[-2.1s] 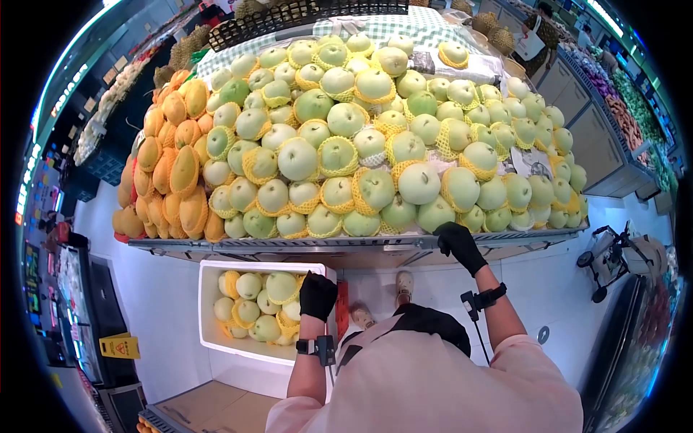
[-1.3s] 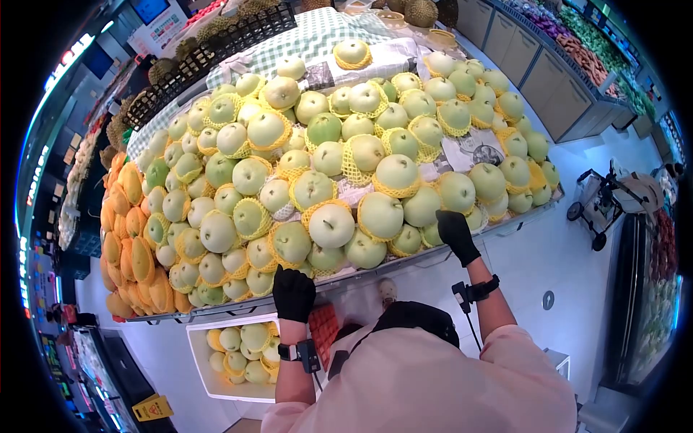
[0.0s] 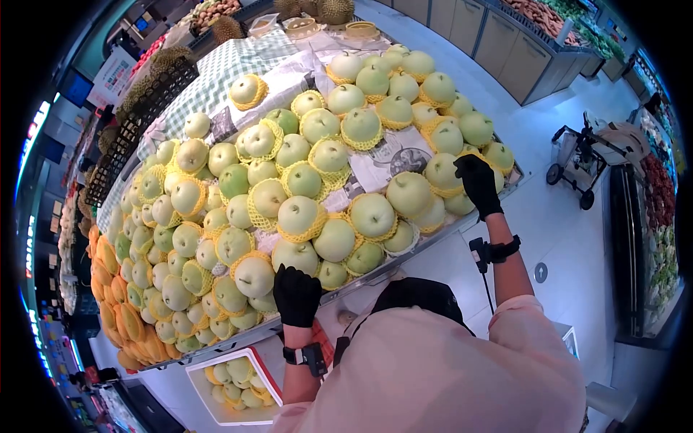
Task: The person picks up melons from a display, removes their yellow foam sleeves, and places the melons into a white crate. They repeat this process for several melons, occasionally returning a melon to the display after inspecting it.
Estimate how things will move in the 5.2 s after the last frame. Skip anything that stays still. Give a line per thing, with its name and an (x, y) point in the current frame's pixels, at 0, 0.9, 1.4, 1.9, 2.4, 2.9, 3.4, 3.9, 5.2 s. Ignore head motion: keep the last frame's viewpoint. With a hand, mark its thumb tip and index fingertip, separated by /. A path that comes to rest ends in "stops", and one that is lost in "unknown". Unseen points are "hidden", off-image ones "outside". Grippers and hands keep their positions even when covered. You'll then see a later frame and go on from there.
pale green melon: (475, 128) (470, 122) (479, 127) (477, 114) (397, 197) (386, 206) (373, 216) (322, 259) (271, 396)
yellow foam net sleeve: hidden hidden (479, 136) (465, 112) (381, 216) (345, 250) (358, 278) (363, 276) outside
left hand: (286, 264)/(292, 284) (305, 262)/(316, 281) (305, 263)/(314, 283) (313, 253)/(324, 264) (350, 242)/(357, 221) (323, 255)/(322, 236) (346, 272)/(321, 245) (321, 269)/(323, 251) (270, 409)/(260, 397)
right hand: (460, 164)/(457, 166) (467, 136)/(469, 106) (474, 133)/(480, 112) (491, 118)/(475, 105) (412, 212)/(394, 171) (402, 207)/(379, 196) (384, 230)/(367, 180) (350, 285)/(323, 229) (290, 412)/(267, 395)

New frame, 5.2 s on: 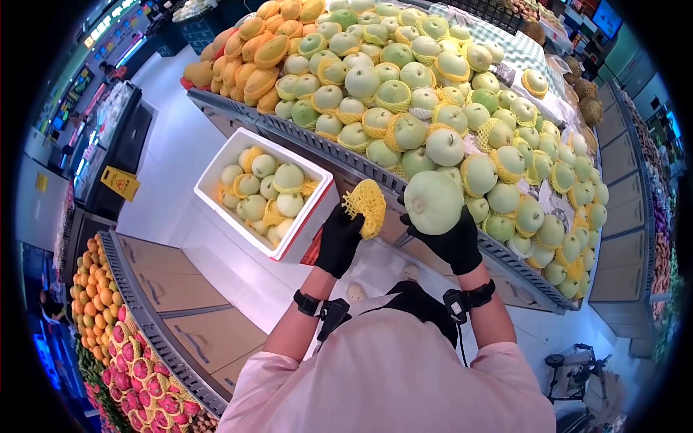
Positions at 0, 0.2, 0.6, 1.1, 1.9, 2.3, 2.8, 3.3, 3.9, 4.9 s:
pale green melon: (433, 201) (406, 197) (391, 168) (400, 155) (351, 155) (327, 169) (287, 184) (267, 215) (267, 221) (265, 223)
yellow foam net sleeve: (366, 207) (353, 199) (352, 152) (360, 141) (252, 192) (238, 198) (202, 185) (202, 185) (202, 185) hidden
left hand: (362, 215)/(359, 199) (356, 215)/(357, 202) (319, 181)/(317, 171) (341, 182)/(339, 167) (261, 210)/(260, 204) (253, 206)/(250, 211) (286, 202)/(274, 169) (262, 225)/(267, 200) (264, 220)/(268, 201) (319, 189)/(311, 195)
right hand: (408, 233)/(417, 199) (387, 225)/(395, 193) (406, 168)/(384, 162) (416, 153)/(391, 150) (343, 157)/(340, 156) (326, 163)/(325, 162) (275, 192)/(282, 176) (305, 180)/(303, 178) (340, 183)/(336, 183) (448, 223)/(448, 229)

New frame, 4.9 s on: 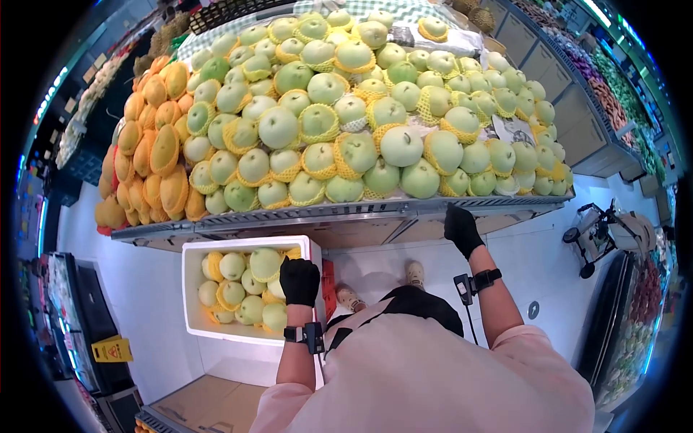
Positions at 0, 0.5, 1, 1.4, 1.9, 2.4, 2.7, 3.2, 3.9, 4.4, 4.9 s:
yellow foam net sleeve: (545, 165) (545, 165) (545, 165) (545, 165) (545, 165) (562, 157) (539, 144) (526, 152) (521, 166) (506, 176) (473, 185)
yellow foam net sleeve: hidden hidden hidden hidden hidden hidden hidden hidden hidden (580, 130) (561, 121)
left hand: (312, 263)/(309, 274) (366, 217)/(373, 232) (414, 224)/(413, 226) (425, 217)/(423, 220) (461, 187)/(458, 204) (505, 168)/(507, 174) (534, 149)/(537, 145) (539, 150)/(534, 145) (528, 148)/(530, 144) (519, 163)/(519, 161) (504, 188)/(496, 182)
right hand: (445, 214)/(447, 219) (503, 196)/(500, 197) (520, 205)/(519, 205) (546, 211)/(544, 207) (558, 184)/(561, 175) (573, 168)/(572, 164) (564, 163)/(562, 154) (559, 169)/(555, 156) (556, 170)/(551, 152) (559, 167)/(555, 158) (564, 130)/(569, 123)

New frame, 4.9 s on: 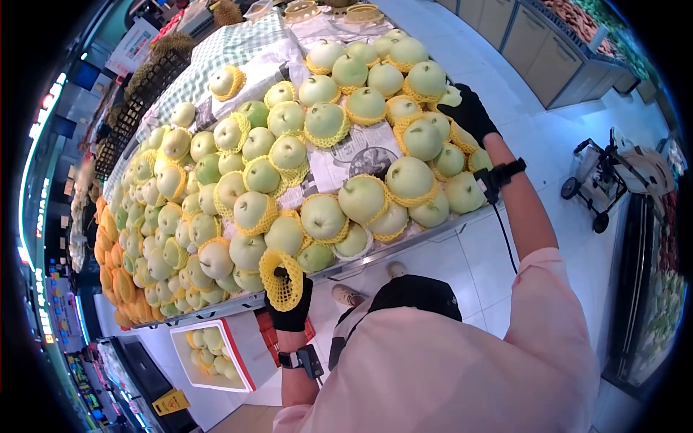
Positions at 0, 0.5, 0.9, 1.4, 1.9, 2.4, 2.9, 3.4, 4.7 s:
yellow foam net sleeve: (281, 278) (268, 299) (267, 293) (271, 278) (305, 250) (309, 256) (299, 297) (276, 356) (214, 403)
pale green melon: (450, 97) (423, 77) (421, 79) (444, 70) (418, 142) (358, 215) (328, 243) (292, 279) (209, 333)
yellow foam net sleeve: (423, 100) (414, 92) (409, 88) (418, 90) (353, 180) (317, 260) (296, 307) (255, 371) (196, 404)
left hand: (306, 280)/(299, 272) (292, 295)/(278, 286) (290, 290)/(277, 281) (297, 278)/(288, 268) (290, 254)/(294, 237) (290, 267)/(295, 250) (292, 301)/(286, 287) (265, 359)/(256, 343) (202, 385)/(202, 377)
right hand: (441, 107)/(453, 86) (411, 83)/(430, 53) (414, 89)/(425, 59) (439, 69)/(452, 55) (434, 145)/(414, 133) (356, 242)/(345, 191) (322, 279)/(306, 244) (268, 349)/(255, 318) (200, 370)/(172, 345)

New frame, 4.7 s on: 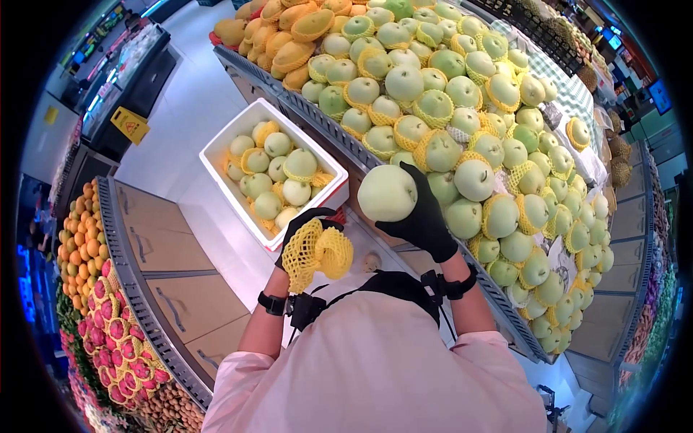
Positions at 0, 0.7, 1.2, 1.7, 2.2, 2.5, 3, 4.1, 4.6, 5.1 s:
yellow foam net sleeve: (303, 254) (302, 234) (271, 222) (269, 217) (255, 193) (248, 159) (260, 154) (226, 158) (230, 166) (230, 166)
pale green melon: (388, 194) (341, 168) (305, 173) (294, 174) (261, 152) (246, 129) (256, 128) (255, 134) stops
yellow foam net sleeve: (334, 253) (318, 228) (284, 218) (282, 214) (271, 181) (256, 153) (266, 151) (236, 159) (234, 170) (234, 170)
left hand: (324, 223)/(333, 215) (332, 209)/(321, 155) (309, 196)/(306, 155) (297, 191)/(295, 159) (262, 157)/(256, 147) (253, 132)/(240, 125) (264, 135)/(250, 125) (228, 160)/(229, 154) (243, 164)/(240, 168) (293, 169)/(286, 177)
right hand: (378, 223)/(403, 166) (331, 192)/(352, 148) (292, 190)/(321, 154) (294, 183)/(304, 159) (329, 199)/(330, 187) (332, 206)/(333, 198) unknown

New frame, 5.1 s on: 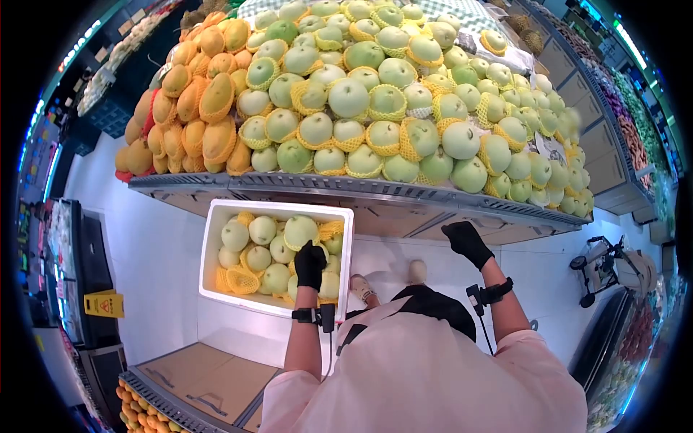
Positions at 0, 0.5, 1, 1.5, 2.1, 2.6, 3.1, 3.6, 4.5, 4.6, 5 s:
pale green melon in yellow sleeve: hidden hidden hidden hidden (575, 135) (575, 135) (575, 135) (575, 135) (563, 113) (564, 113) (569, 117)
left hand: (307, 241)/(309, 254) (386, 237)/(384, 247) (435, 226)/(444, 238) (487, 203)/(487, 222) (492, 166)/(490, 180) (484, 141)/(490, 159) (529, 145)/(537, 151) (536, 156)/(544, 162) (526, 178)/(534, 179) stops
right hand: (441, 232)/(448, 239) (504, 240)/(500, 246) (546, 252)/(542, 263) (551, 248)/(547, 256) (570, 225)/(567, 229) (581, 197)/(578, 201) (596, 170)/(594, 169) (585, 129)/(590, 128) (565, 115)/(574, 109) (566, 115)/(574, 109) (572, 112)/(580, 113)

